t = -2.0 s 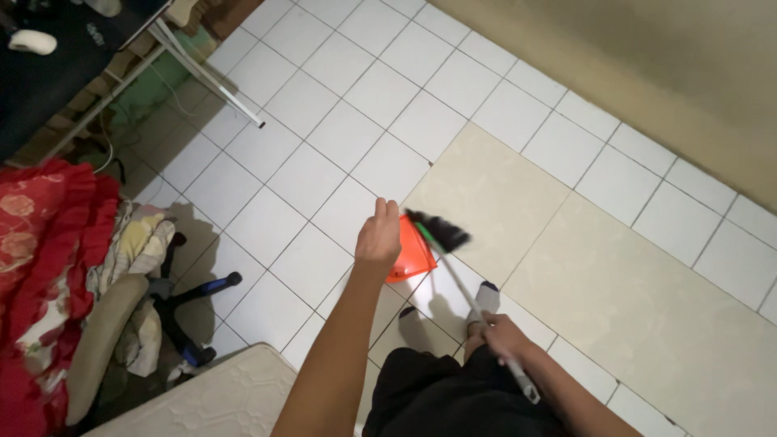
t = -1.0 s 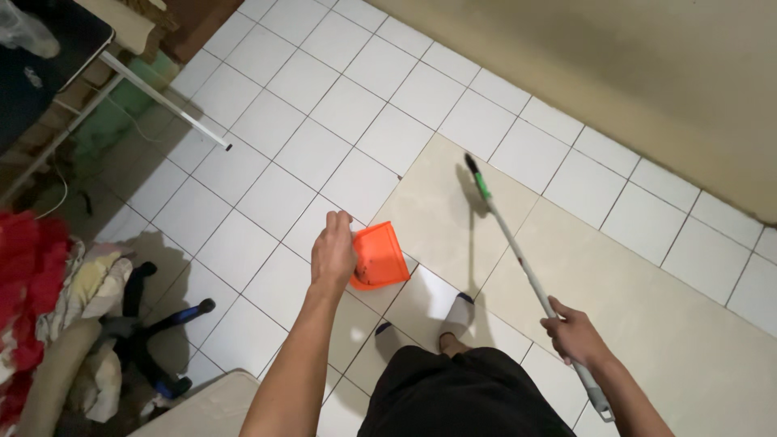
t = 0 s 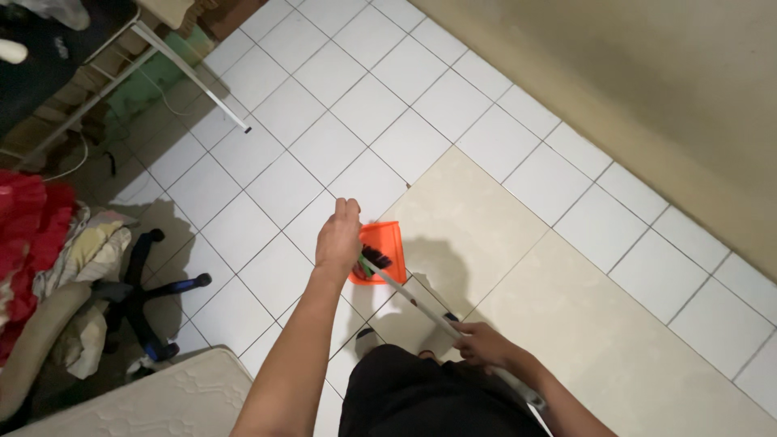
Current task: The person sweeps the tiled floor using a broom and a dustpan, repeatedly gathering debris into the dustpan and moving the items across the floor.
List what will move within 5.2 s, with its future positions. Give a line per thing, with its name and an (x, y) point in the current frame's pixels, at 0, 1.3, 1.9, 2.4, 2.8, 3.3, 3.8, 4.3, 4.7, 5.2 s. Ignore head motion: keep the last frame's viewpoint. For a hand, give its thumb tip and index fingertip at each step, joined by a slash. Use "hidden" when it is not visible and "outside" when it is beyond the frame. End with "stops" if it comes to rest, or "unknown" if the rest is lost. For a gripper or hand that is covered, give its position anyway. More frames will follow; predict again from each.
orange long-handled dustpan: (380, 251) (337, 167) (330, 154) (387, 129) (426, 115) (435, 116) (448, 95) (453, 47) (448, 28) (442, 22)
green and black broom with gray handle: (427, 312) (433, 244) (392, 234) (493, 220) (533, 227) (456, 208) (481, 196) (521, 166) (489, 151) (423, 124)
left hand: (352, 232)/(354, 215) (310, 149)/(314, 137) (314, 127)/(314, 115) (364, 116)/(372, 99) (408, 106)/(413, 88) (427, 86)/(433, 72) (429, 66)/(440, 55) (441, 15)/(455, 6) (442, 3)/outside outside
right hand: (460, 343)/(447, 324) (432, 270)/(435, 272) (411, 285)/(416, 270) (489, 269)/(503, 261) (523, 269)/(530, 264) (463, 242)/(470, 231) (489, 247)/(491, 239) (493, 203)/(513, 205) (470, 164)/(479, 172) (412, 142)/(426, 148)

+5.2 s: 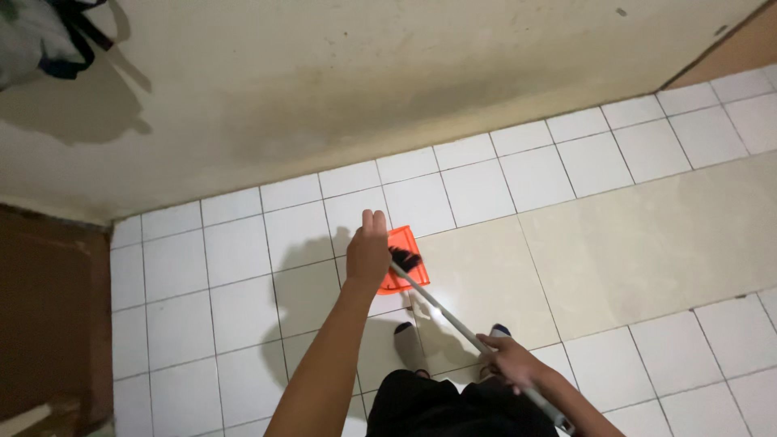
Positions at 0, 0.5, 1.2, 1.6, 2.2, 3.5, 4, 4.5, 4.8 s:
orange long-handled dustpan: (403, 263) (424, 274) (484, 349) (488, 357) (469, 353) (328, 281) (297, 261) (276, 230) (271, 213)
green and black broom with gray handle: (459, 325) (511, 341) (611, 425) (531, 423) (517, 421) (376, 345) (379, 329) (414, 266) (425, 238)
left hand: (376, 243)/(379, 228) (400, 247)/(395, 239) (459, 322)/(461, 310) (466, 332)/(466, 321) (433, 330)/(437, 315) (307, 252)/(305, 241) (262, 244)/(261, 232) (248, 216)/(239, 204) (243, 197)/(236, 185)
right hand: (485, 357)/(482, 335) (542, 411)/(539, 387) outside outside outside (385, 388)/(396, 368) (407, 386)/(409, 369) (415, 313)/(436, 296) (425, 272)/(444, 261)

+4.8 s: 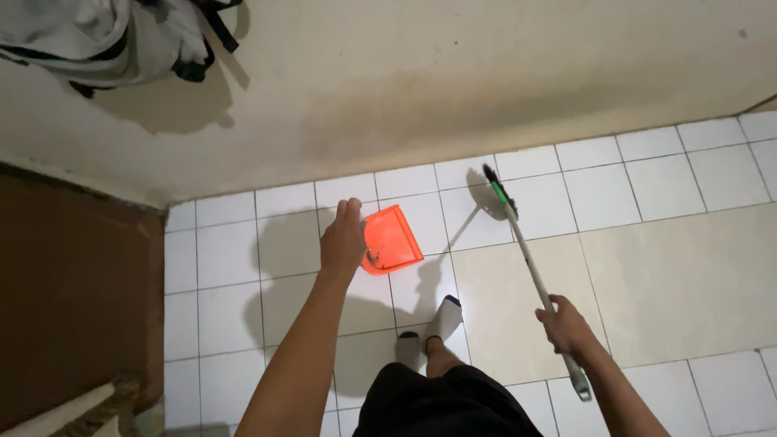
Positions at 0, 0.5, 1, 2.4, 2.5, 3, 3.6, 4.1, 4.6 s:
orange long-handled dustpan: (390, 240) (392, 233) (401, 225) (341, 190) (344, 187) (367, 196) (411, 255) (415, 278) (419, 284)
green and black broom with gray handle: (535, 274) (452, 289) (477, 276) (391, 255) (383, 252) (427, 291) (485, 405) (414, 365) (428, 393)
left hand: (363, 222)/(357, 209) (362, 216)/(356, 198) (354, 209)/(346, 199) (321, 177)/(323, 162) (330, 176)/(330, 161) (344, 185)/(339, 179) (393, 236)/(399, 230) (403, 255)/(418, 249) (397, 243)/(399, 244)
right hand: (539, 312)/(553, 299) (477, 320)/(476, 305) (527, 328)/(516, 312) (405, 286)/(410, 281) (398, 287)/(402, 277) (428, 349)/(433, 340) outside (404, 400)/(417, 387) outside

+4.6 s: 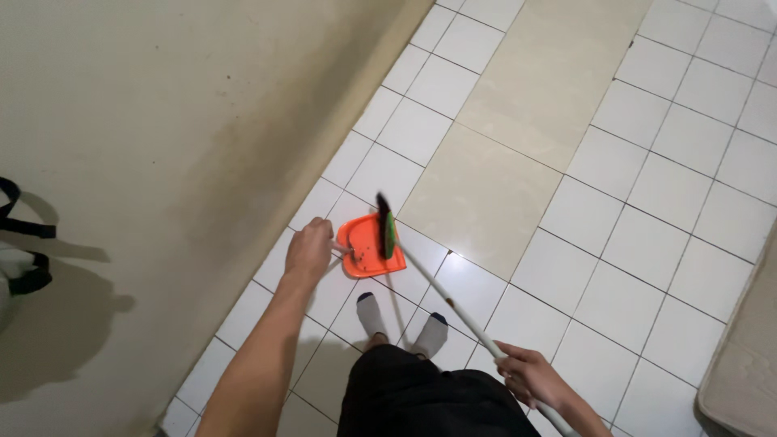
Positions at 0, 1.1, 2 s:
orange long-handled dustpan: (369, 246) (353, 256) (375, 267)
green and black broom with gray handle: (455, 307) (432, 342) (446, 376)
left hand: (325, 237)/(327, 237) (327, 237)/(330, 234) (354, 237)/(351, 236)
right hand: (504, 362)/(495, 347) (431, 382)/(439, 376) outside/(453, 436)

